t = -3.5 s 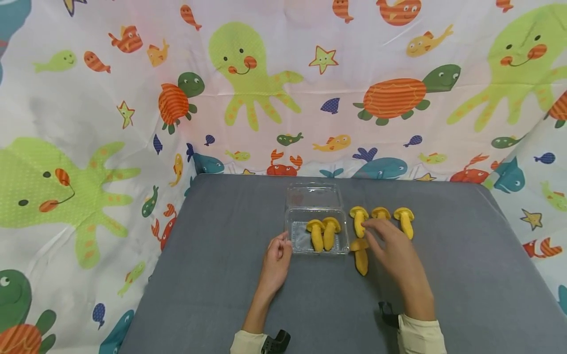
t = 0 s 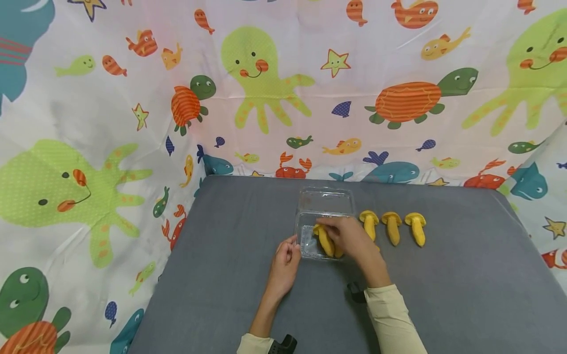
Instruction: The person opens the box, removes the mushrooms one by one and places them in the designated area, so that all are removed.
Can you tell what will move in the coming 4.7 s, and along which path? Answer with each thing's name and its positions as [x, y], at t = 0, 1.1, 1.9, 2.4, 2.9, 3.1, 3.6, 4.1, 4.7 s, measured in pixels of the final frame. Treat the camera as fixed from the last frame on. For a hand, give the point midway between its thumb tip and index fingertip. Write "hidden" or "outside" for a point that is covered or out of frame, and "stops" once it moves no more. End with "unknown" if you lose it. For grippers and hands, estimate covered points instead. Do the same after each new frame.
yellow toy mushroom: [324, 240] [365, 229] [394, 241] [400, 251] [398, 256] stops
right hand: [322, 225] [367, 214] [396, 227] [401, 237] [398, 242] stops

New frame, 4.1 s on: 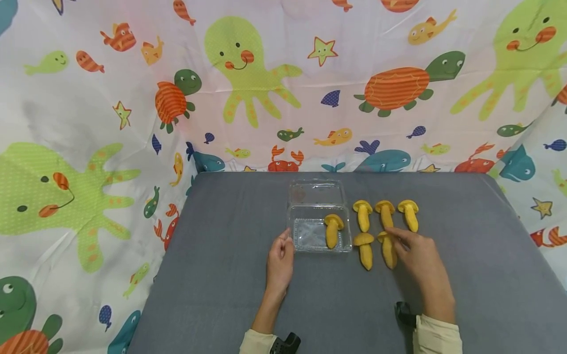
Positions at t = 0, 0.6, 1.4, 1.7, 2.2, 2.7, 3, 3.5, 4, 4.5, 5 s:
right hand: [390, 234] [391, 232] [372, 217] [354, 216] [334, 217] [332, 216] [331, 218] [327, 217] [327, 220] [324, 224] [322, 218]

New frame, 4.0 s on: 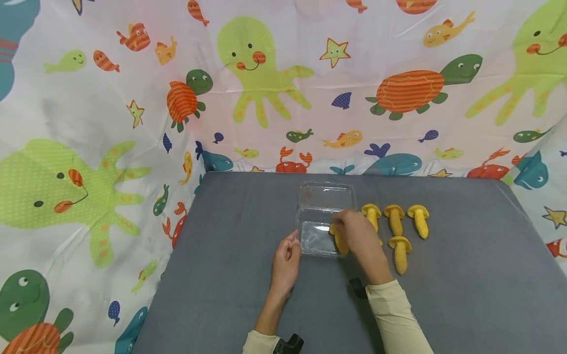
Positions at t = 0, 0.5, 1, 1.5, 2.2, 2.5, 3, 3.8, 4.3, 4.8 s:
yellow toy mushroom: [339, 239] [336, 239] [335, 238] [335, 238] [345, 229] [357, 227] [387, 228] [422, 235] [432, 244] [428, 250]
right hand: [335, 222] [332, 227] [330, 221] [332, 220] [345, 212] [359, 209] [388, 209] [426, 216] [433, 225] [432, 233]

